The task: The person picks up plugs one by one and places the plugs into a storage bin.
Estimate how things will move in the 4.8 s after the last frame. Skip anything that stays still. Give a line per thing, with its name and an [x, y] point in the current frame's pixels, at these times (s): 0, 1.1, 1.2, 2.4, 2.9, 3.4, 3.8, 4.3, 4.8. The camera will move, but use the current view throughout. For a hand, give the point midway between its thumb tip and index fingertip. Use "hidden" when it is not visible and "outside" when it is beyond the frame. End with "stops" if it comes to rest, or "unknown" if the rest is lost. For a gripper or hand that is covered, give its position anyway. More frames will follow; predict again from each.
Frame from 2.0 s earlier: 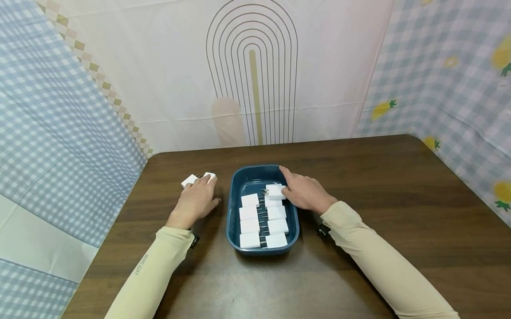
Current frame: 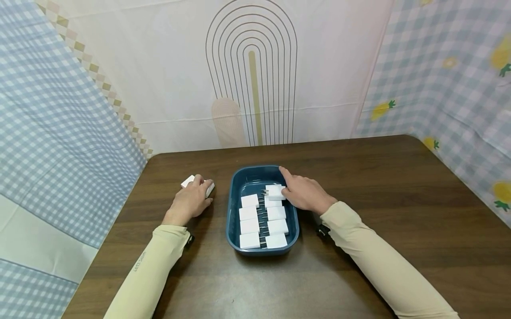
white plug charger: [210, 188] [210, 193] [211, 193] [228, 182] [236, 186] [243, 193] [244, 195] [245, 189] [248, 188]
left hand: [214, 190] [212, 193] [213, 192] [232, 180] [241, 186] [248, 195] [249, 197] [249, 190] [251, 189]

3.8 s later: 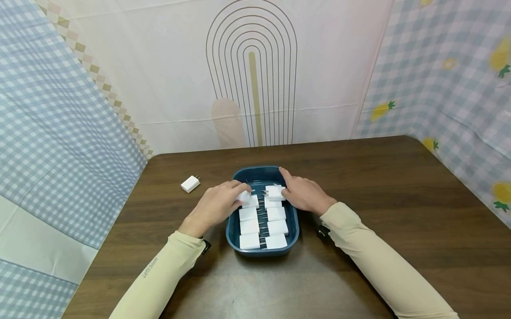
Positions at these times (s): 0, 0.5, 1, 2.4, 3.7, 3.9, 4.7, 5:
left hand: [249, 197] [249, 191] [251, 189] [249, 189] [203, 174] [203, 176] [203, 179] [203, 180]

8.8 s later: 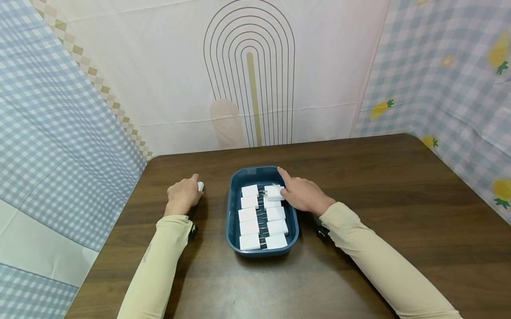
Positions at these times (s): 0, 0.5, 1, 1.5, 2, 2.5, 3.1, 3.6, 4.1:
white plug charger: [200, 186] [202, 187] [205, 184] [213, 184] [218, 183] [225, 178] [243, 189] [246, 202] hidden
left hand: [202, 185] [204, 186] [207, 184] [217, 186] [223, 184] [232, 178] [250, 192] [251, 205] unknown

